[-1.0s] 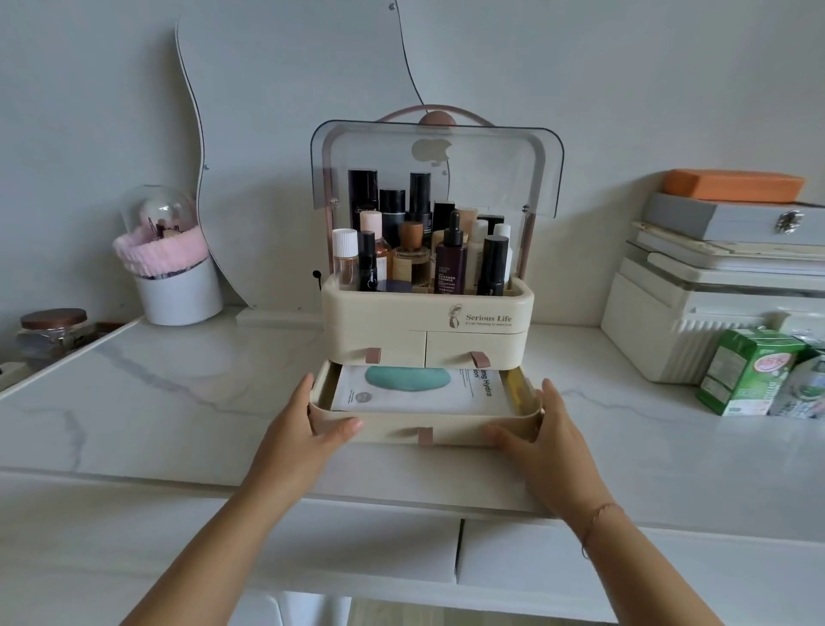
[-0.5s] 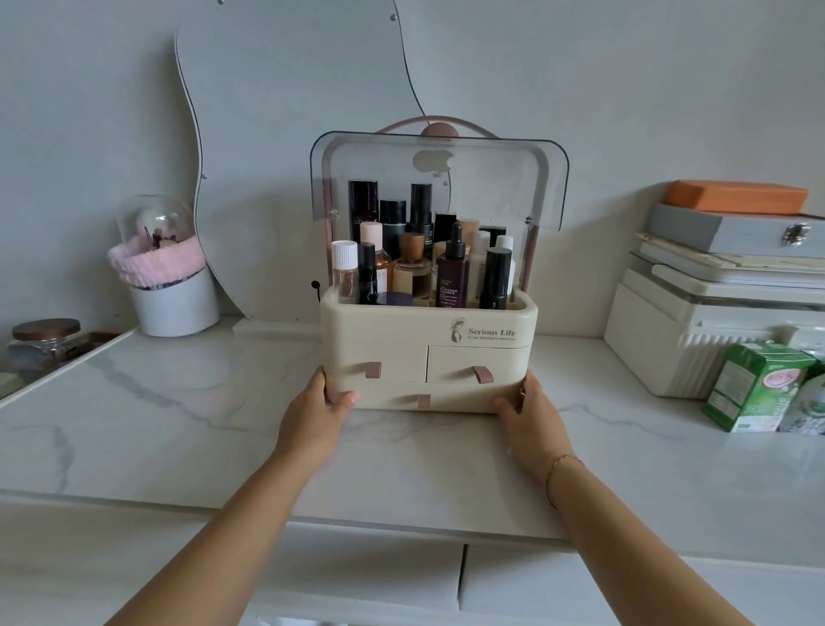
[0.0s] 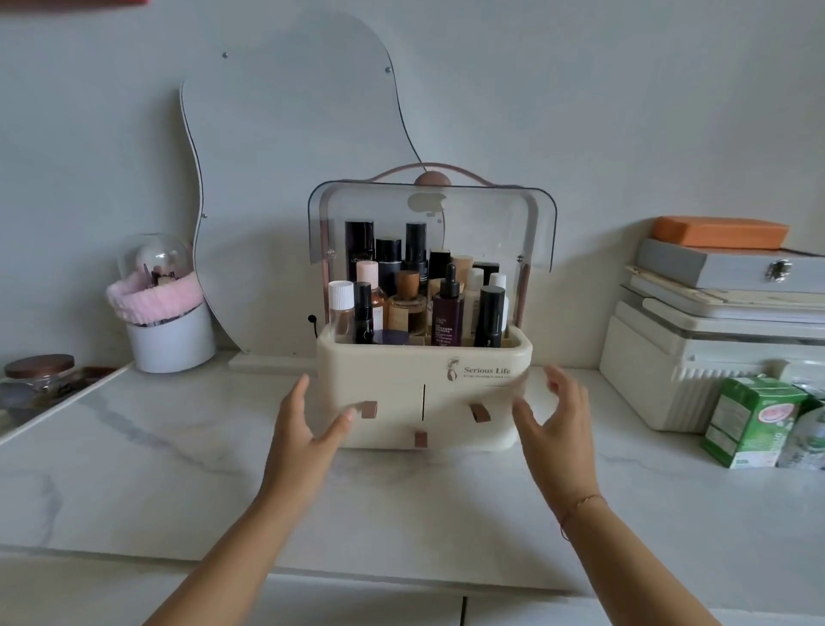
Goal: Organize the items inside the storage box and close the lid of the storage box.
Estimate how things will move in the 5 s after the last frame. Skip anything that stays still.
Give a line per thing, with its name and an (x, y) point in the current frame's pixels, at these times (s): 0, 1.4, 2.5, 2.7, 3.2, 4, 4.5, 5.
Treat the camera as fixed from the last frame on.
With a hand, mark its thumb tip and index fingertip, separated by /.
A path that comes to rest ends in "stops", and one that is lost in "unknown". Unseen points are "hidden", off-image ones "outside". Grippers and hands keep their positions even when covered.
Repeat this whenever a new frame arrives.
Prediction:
clear storage box lid: (431, 221) (431, 221) (431, 221) (431, 221) (431, 221) (429, 259) (430, 267) (430, 267)
left hand: (348, 407)/(306, 371) (349, 322)/(350, 319) (347, 320)/(352, 309) (348, 321)/(351, 309) (355, 322)/(344, 304) (313, 282)/(319, 270) (349, 351)/(338, 341) (360, 386)/(336, 364)
right hand: (515, 394)/(541, 364) (355, 359)/(358, 328) (366, 301)/(374, 294) (375, 299)/(383, 290) (375, 307)/(391, 284) (530, 298)/(527, 281) (486, 360)/(504, 334) (482, 398)/(488, 382)

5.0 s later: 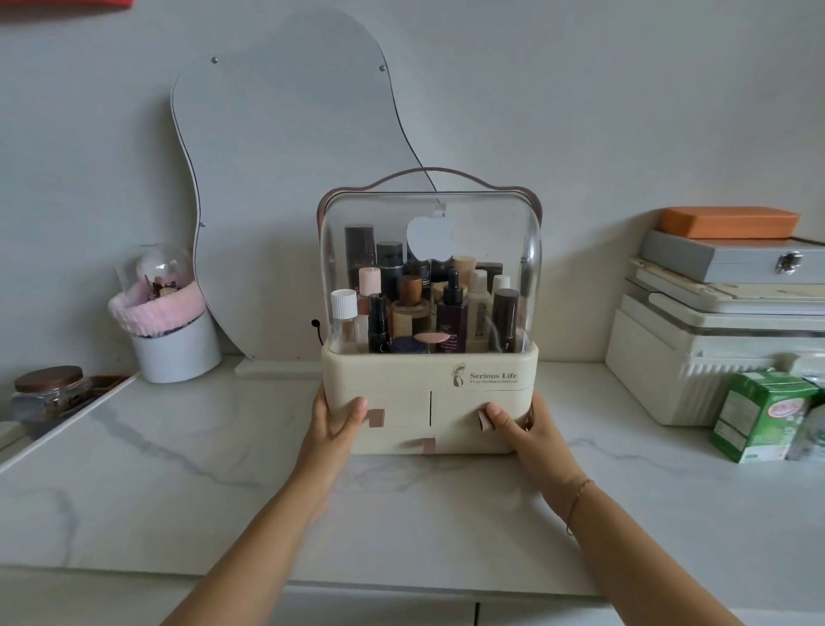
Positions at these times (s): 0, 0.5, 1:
cream cosmetics storage box: (431, 348) (514, 343) (550, 322)
left hand: (365, 396)/(341, 372) (446, 427)/(418, 373) (484, 399)/(459, 354)
right hand: (488, 405)/(494, 386) (576, 400)/(573, 399) (607, 368)/(623, 393)

